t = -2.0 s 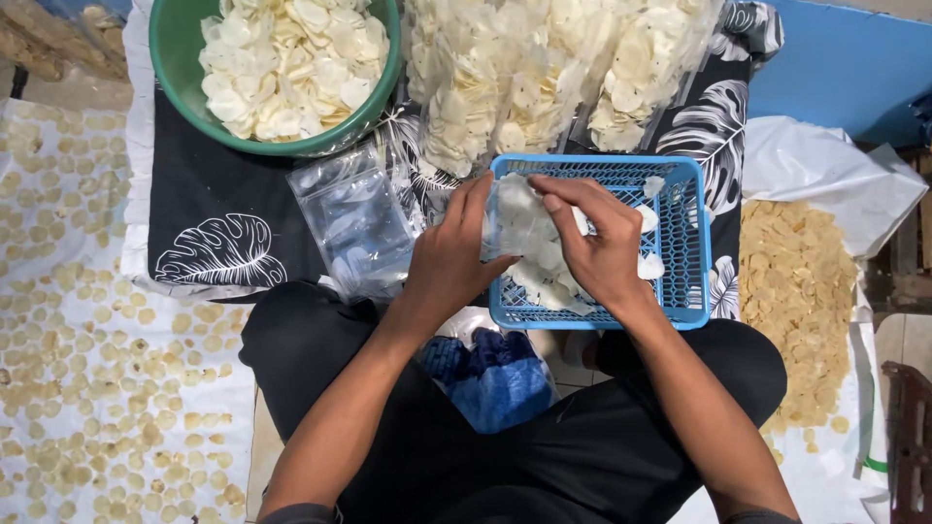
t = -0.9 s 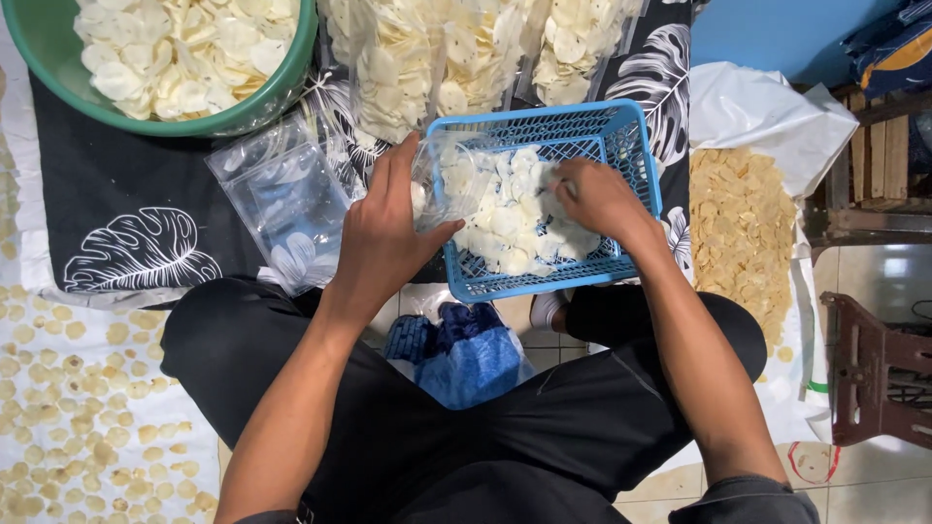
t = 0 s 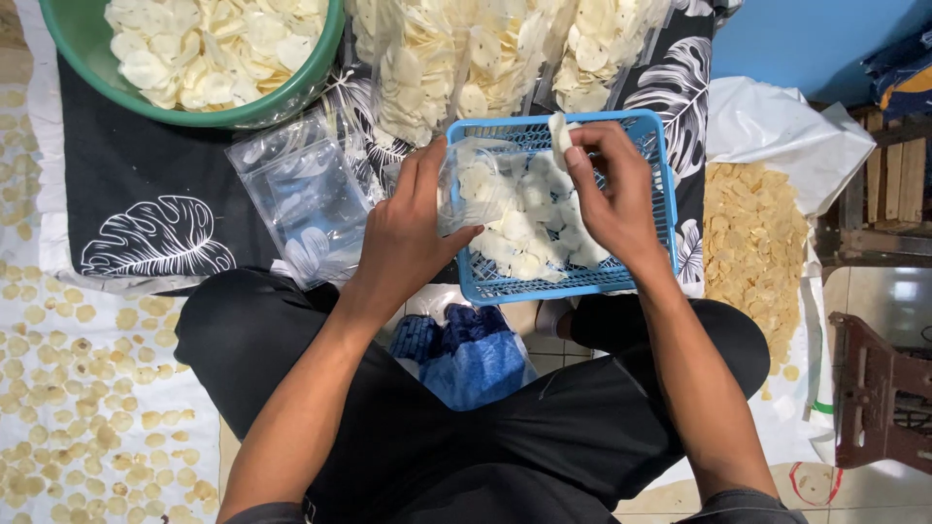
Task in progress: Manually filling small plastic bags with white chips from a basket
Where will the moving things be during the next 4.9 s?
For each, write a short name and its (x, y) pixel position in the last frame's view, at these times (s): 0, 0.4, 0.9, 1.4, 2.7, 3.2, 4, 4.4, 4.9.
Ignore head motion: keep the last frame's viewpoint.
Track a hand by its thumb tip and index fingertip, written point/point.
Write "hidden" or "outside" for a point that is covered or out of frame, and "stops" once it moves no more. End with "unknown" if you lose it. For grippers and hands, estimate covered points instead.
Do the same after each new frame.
clear plastic bag with a few chips: (469, 186) (476, 187) (469, 189) (475, 176) (464, 179) (475, 176) (435, 163) (317, 95) (393, 136)
left hand: (474, 234)/(446, 137) (477, 236)/(451, 142) (474, 236)/(451, 140) (478, 220)/(448, 132) (474, 230)/(449, 131) (481, 222)/(459, 128) (462, 202)/(422, 104) (364, 137)/(258, 30) (428, 180)/(357, 81)
right hand: (567, 150)/(563, 142) (526, 174)/(510, 153) (604, 174)/(614, 162) (500, 238)/(526, 184) (524, 179)/(519, 170) (528, 153)/(534, 158) (530, 173)/(537, 148) (532, 218)/(520, 189) (539, 156)/(543, 138)

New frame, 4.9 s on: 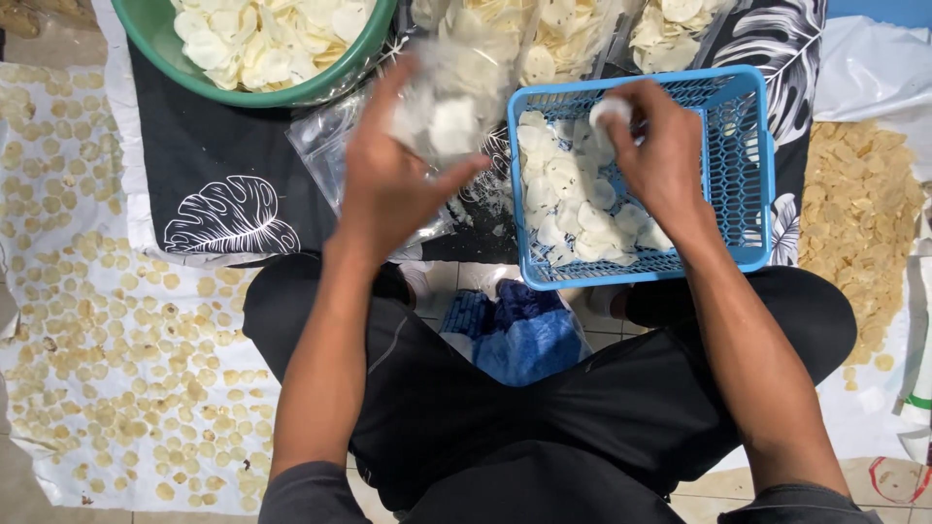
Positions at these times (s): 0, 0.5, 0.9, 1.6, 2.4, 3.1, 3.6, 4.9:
clear plastic bag with a few chips: (449, 109) (524, 152) (514, 143) (513, 143) (518, 139) (517, 141) (520, 141) (526, 137)
stack of empty clear plastic bags: (349, 163) (349, 163) (373, 154) (382, 160) (375, 152) (381, 146) (370, 161) (388, 163)
round white chip: (609, 115) (584, 153) hidden hidden hidden hidden hidden hidden
left hand: (485, 155)/(411, 51) (530, 199)/(508, 98) (449, 237)/(401, 142) (405, 206)/(396, 201) (448, 218)/(430, 182) (420, 187)/(413, 185) (438, 211)/(427, 189) (469, 221)/(426, 194)
right hand: (611, 123)/(617, 101) (562, 163)/(569, 126) (571, 150)/(586, 157) stops

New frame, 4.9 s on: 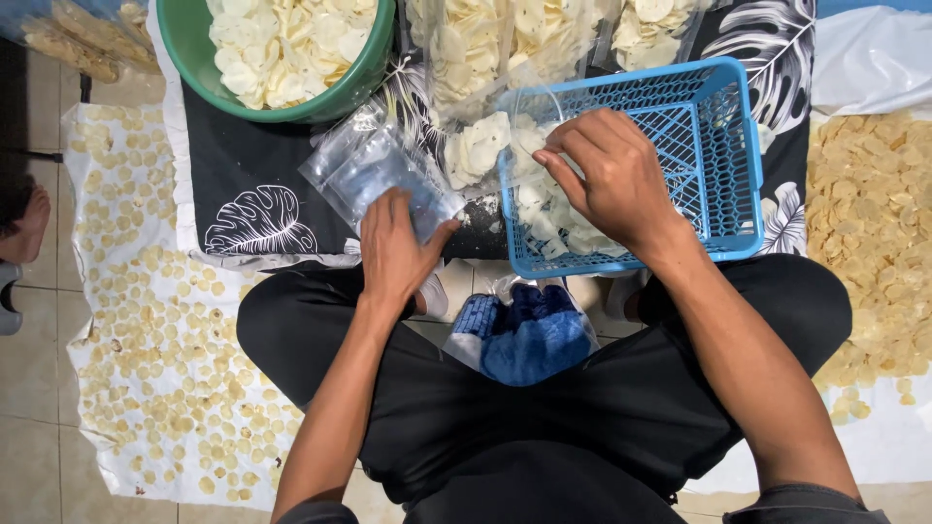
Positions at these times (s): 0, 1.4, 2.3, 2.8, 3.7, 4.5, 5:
clear plastic bag with a few chips: (497, 143) (520, 145) (476, 146) (472, 145) (472, 154) (497, 148) (487, 149)
stack of empty clear plastic bags: (376, 175) (346, 179) stops
left hand: (457, 226)/(415, 202) (518, 211)/(492, 62) (481, 183)/(423, 89) (489, 185)/(416, 81) (492, 204)/(426, 95) (496, 202)/(453, 99) (498, 199)/(448, 95)
right hand: (538, 150)/(554, 156) (509, 193)/(503, 179) (662, 154)/(669, 140) (638, 237)/(662, 203) (601, 134)/(602, 117) (556, 135)/(551, 114) (587, 88)/(561, 85)

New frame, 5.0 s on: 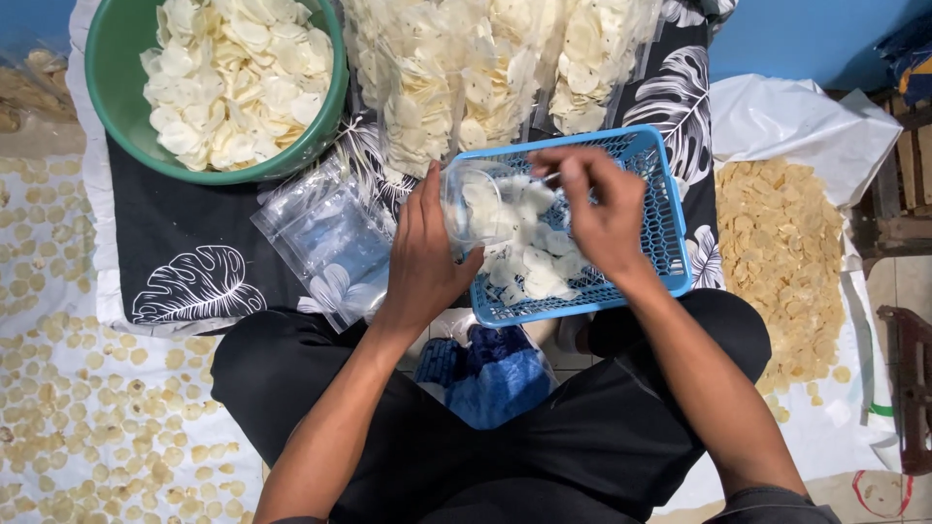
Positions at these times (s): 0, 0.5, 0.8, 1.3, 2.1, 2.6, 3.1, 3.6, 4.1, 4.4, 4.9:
round white chip: hidden hidden hidden hidden (526, 195) (457, 212) hidden hidden hidden hidden hidden
cluster of white chips: hidden hidden hidden hidden hidden hidden hidden hidden (536, 168) (547, 164) (502, 200)
left hand: (480, 249)/(438, 160) (476, 244)/(433, 162) (475, 243)/(433, 163) (476, 243)/(436, 164) (481, 248)/(448, 164) (488, 235)/(431, 160) (482, 251)/(418, 175) (489, 246)/(413, 168) (482, 247)/(428, 169) (482, 250)/(434, 172) (484, 252)/(441, 173)
right hand: (562, 156)/(539, 153) (544, 206)/(547, 191) (563, 177)/(559, 164) (546, 207)/(549, 180) (520, 168)/(517, 151) (583, 150)/(579, 142) (509, 253)/(516, 193) (527, 213)/(528, 195) (555, 158)/(565, 138) (570, 156)/(583, 133) (523, 188)/(538, 175)

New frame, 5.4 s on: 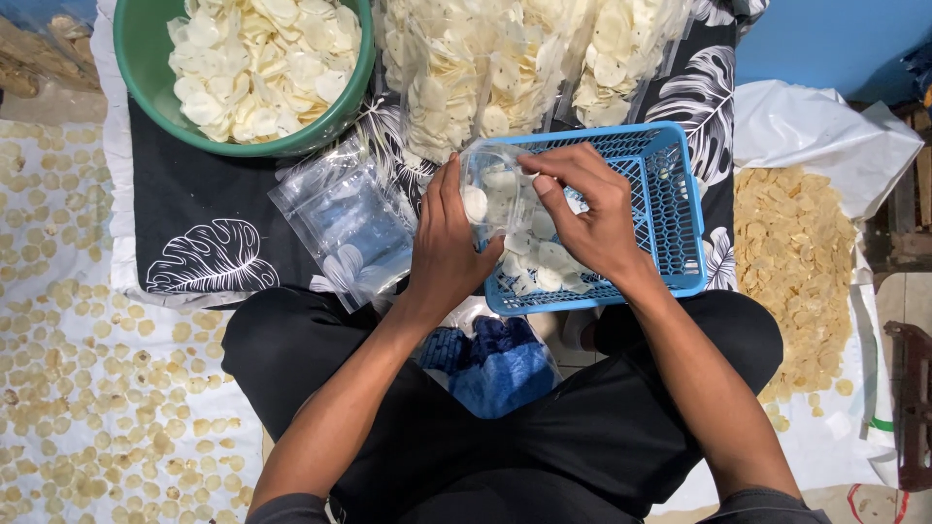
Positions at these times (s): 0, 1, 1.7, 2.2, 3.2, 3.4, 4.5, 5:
clear plastic bag with a few chips: (492, 192) (464, 189) (470, 188) (471, 185) (479, 190) stops
left hand: (498, 240)/(459, 155) (487, 228)/(436, 166) (492, 230)/(442, 166) (497, 230)/(442, 163) (510, 234)/(452, 163) (509, 233)/(452, 161) (513, 238)/(460, 160) (496, 229)/(450, 164)
right hand: (540, 171)/(523, 161) (545, 221)/(528, 177) (535, 206)/(533, 177) (566, 242)/(574, 204) (583, 163)/(581, 160) (584, 166)/(585, 163) (536, 173)/(518, 176) (577, 170)/(577, 159)

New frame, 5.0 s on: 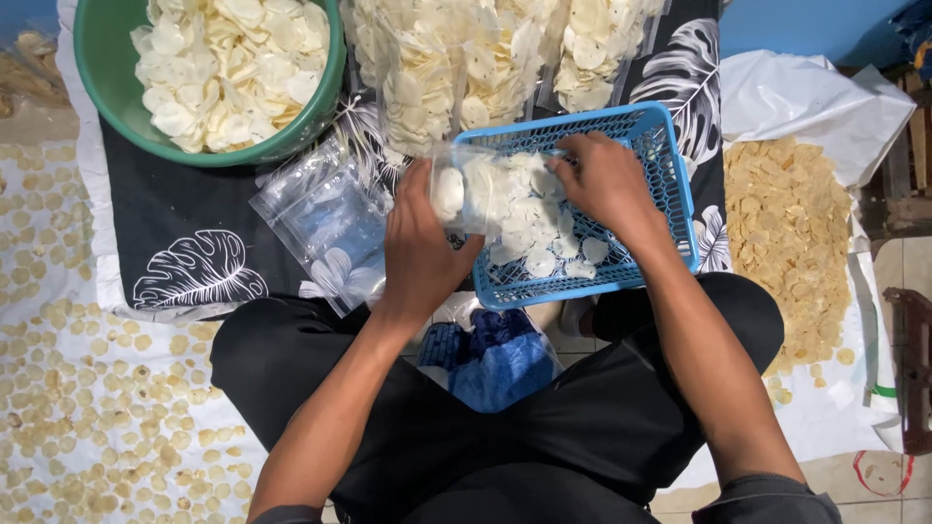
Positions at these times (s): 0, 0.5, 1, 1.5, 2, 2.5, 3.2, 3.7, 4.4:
clear plastic bag with a few chips: (462, 189) (450, 185) (462, 190) (464, 187) (436, 185) (439, 186) (439, 189) (429, 192) (432, 180)
round white chip: hidden hidden (529, 137) (457, 196) hidden hidden hidden hidden hidden
left hand: (481, 227)/(427, 165) (472, 231)/(424, 163) (480, 234)/(432, 168) (479, 233)/(435, 171) (458, 227)/(395, 154) (473, 223)/(400, 147) (459, 238)/(413, 124) (450, 234)/(406, 137) (453, 222)/(407, 126)
right hand: (561, 161)/(561, 149) (521, 173)/(512, 162) (544, 126)/(545, 116) (546, 137)/(528, 145) (519, 171)/(515, 157) (512, 173)/(514, 171) (510, 199)/(519, 193) (521, 182)/(524, 172) (519, 200)/(511, 200)

